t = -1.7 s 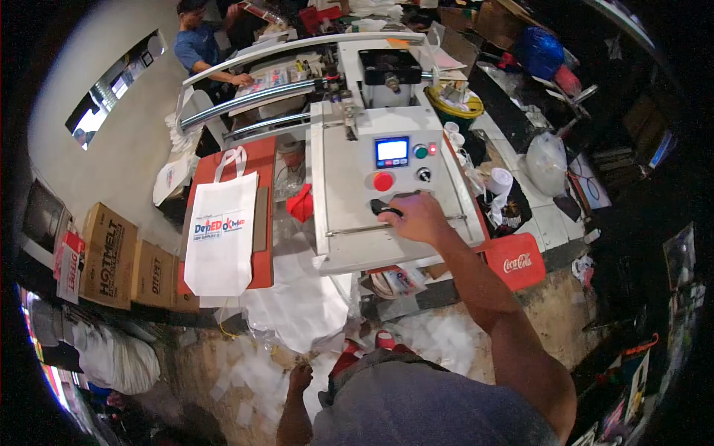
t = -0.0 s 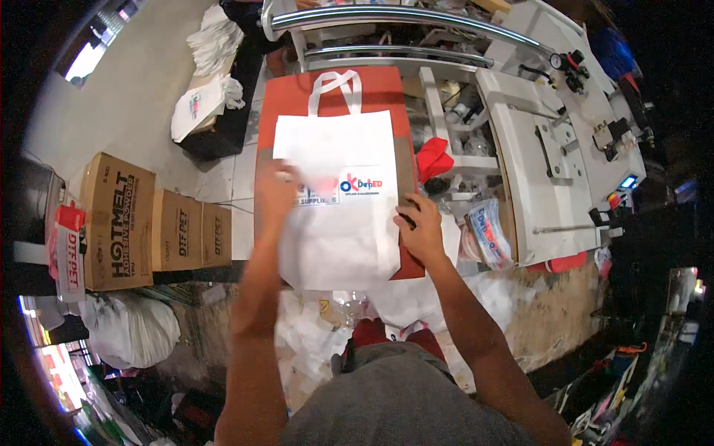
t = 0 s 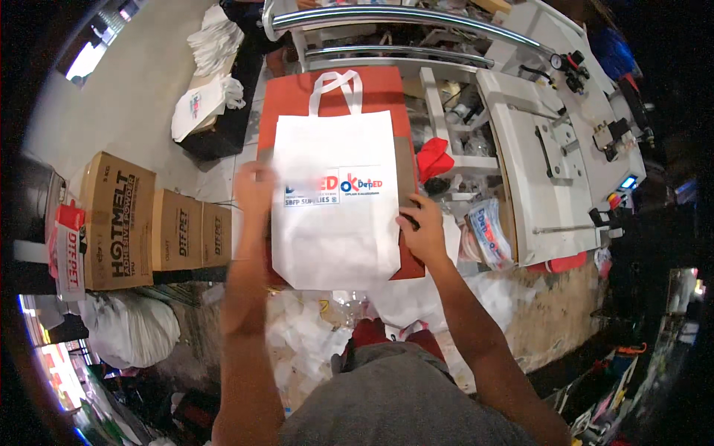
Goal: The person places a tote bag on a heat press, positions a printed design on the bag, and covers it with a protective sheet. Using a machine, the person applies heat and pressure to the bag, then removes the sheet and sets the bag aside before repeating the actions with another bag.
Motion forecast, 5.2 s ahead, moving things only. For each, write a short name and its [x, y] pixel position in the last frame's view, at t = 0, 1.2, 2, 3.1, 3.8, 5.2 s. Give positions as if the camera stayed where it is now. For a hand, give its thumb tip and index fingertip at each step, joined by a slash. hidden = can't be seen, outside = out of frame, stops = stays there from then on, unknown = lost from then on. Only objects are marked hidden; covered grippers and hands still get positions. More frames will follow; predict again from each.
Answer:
white tote bag: [407, 292] [401, 299] [155, 152] [333, 198] stops
left hand: [274, 178]/[268, 175] [357, 321]/[357, 315] unknown
right hand: [403, 220]/[406, 210] [452, 299]/[451, 296] unknown

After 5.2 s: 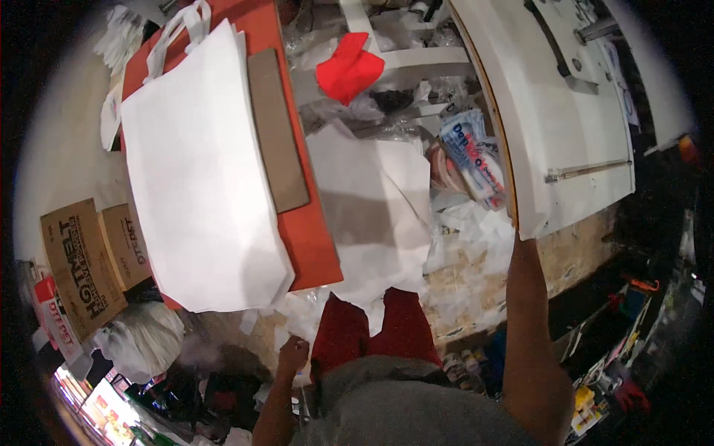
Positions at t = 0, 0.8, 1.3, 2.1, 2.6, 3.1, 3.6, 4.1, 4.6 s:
white sliding heat press head: [575, 89] [575, 89] [575, 89] [575, 89] [575, 89] [585, 38] [532, 18] [264, 79] [139, 159]
logo transfer film: hidden [134, 254] [119, 223] [127, 222] [112, 252] [112, 252] [112, 252] [112, 252] hidden
left hand: [308, 344]/[304, 343] [156, 221]/[153, 206] [154, 198]/[139, 178] [175, 225]/[161, 200] [153, 240]/[137, 226] [237, 319]/[232, 317] [254, 320]/[255, 317] [286, 321]/[285, 317] [340, 354]/[340, 354]
right hand: [509, 235]/[513, 233] [252, 142]/[262, 123] [235, 200]/[230, 157] [241, 192]/[243, 153] [246, 207]/[246, 170] [642, 154]/[651, 157] [596, 153]/[609, 155] [270, 269]/[314, 241] [143, 301]/[135, 278]

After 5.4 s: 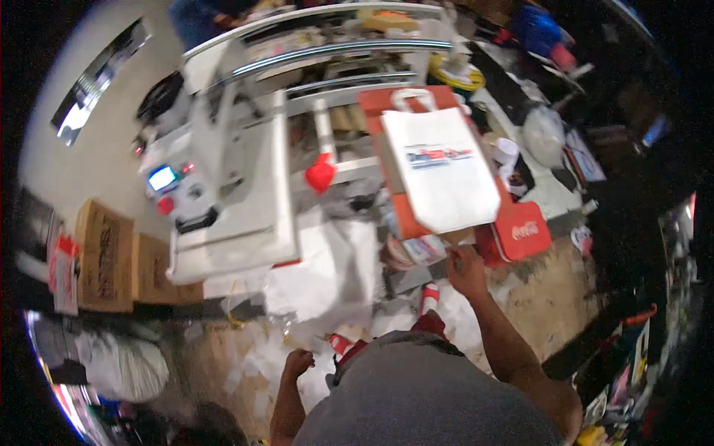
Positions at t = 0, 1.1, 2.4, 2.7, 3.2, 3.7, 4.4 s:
white tote bag: [321, 273] hidden [330, 281] [333, 276] [417, 277] [428, 264] [442, 168]
left hand: [312, 355]/[311, 356] [432, 150]/[427, 148] [355, 402]/[355, 406] [342, 372]/[341, 376] [346, 316]/[339, 308] [327, 264]/[318, 248] [404, 199]/[400, 184]
right hand: [451, 257]/[451, 251] [482, 185]/[483, 181] [362, 272]/[372, 264] [379, 273]/[380, 266] [435, 270]/[423, 238] [469, 202]/[463, 200] [481, 187]/[478, 181]

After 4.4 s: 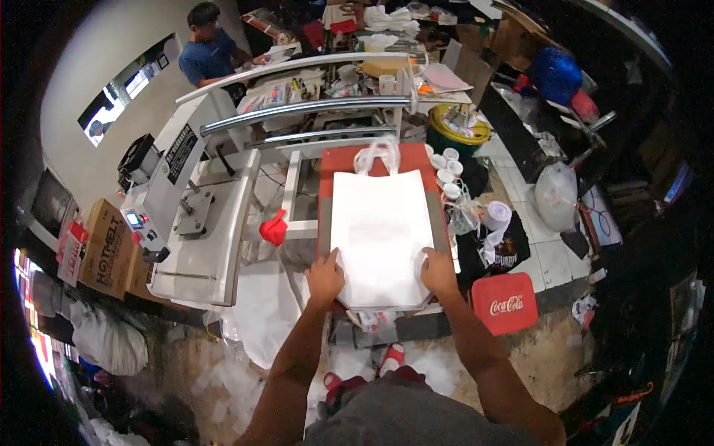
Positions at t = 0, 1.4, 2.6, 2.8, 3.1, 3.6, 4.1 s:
logo transfer film: hidden hidden [383, 279] [379, 231] [380, 225] stops
left hand: [337, 266]/[336, 250] outside [343, 289]/[340, 280] [341, 234]/[334, 228] [340, 228]/[334, 225] [349, 253]/[347, 236] [347, 253]/[346, 238]
right hand: [428, 261]/[427, 253] [396, 319]/[398, 312] [425, 262]/[426, 255] [421, 223]/[426, 214] [410, 240]/[417, 223] [404, 251]/[411, 234] [406, 251]/[412, 234]

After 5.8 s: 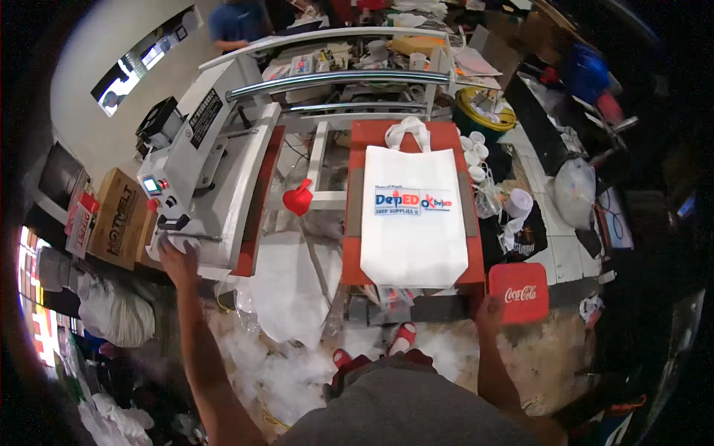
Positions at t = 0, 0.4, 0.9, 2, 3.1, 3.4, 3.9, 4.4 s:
white sliding heat press head: [204, 181] [197, 184] [260, 196] [401, 185] [419, 178] stops
logo transfer film: hidden hidden [190, 219] [190, 219] [174, 208] [176, 207] [126, 223] hidden
white tote bag: [292, 284] [292, 284] [292, 284] [292, 284] [292, 284] [292, 284] [292, 284] [290, 306]
left hand: [182, 242]/[167, 232] [179, 227]/[173, 227] [239, 261]/[231, 246] [305, 359]/[303, 357] [236, 229]/[231, 215] [228, 220]/[226, 214] [123, 258]/[123, 265] [242, 396]/[238, 399]
right hand: [487, 297]/[488, 296] [485, 326]/[488, 324] [342, 249]/[343, 237] [420, 241]/[419, 226] [242, 240]/[245, 226] [242, 240]/[246, 226] [290, 259]/[302, 253] [316, 301]/[331, 294]

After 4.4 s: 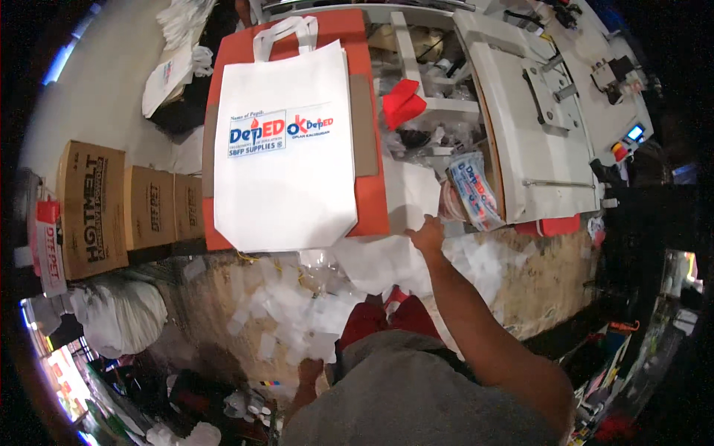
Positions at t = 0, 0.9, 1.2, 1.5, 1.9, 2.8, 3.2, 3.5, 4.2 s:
white tote bag: [390, 240] [384, 341] [298, 299] [248, 30] [288, 143] [289, 137] [296, 143] stops
left hand: [319, 359]/[312, 363] [317, 326]/[309, 306] [140, 283]/[106, 235] [156, 134]/[153, 114] [227, 186]/[222, 168] [220, 183]/[215, 163] [225, 183]/[216, 170] [226, 175]/[220, 163] [214, 188]/[207, 176]
right hand: [411, 227]/[428, 217] [448, 310]/[452, 288] [552, 214]/[547, 169] [346, 92]/[341, 76] [345, 160]/[341, 145] [346, 150]/[346, 135] [349, 152]/[361, 141] [354, 153]/[363, 153] [339, 174]/[354, 147]

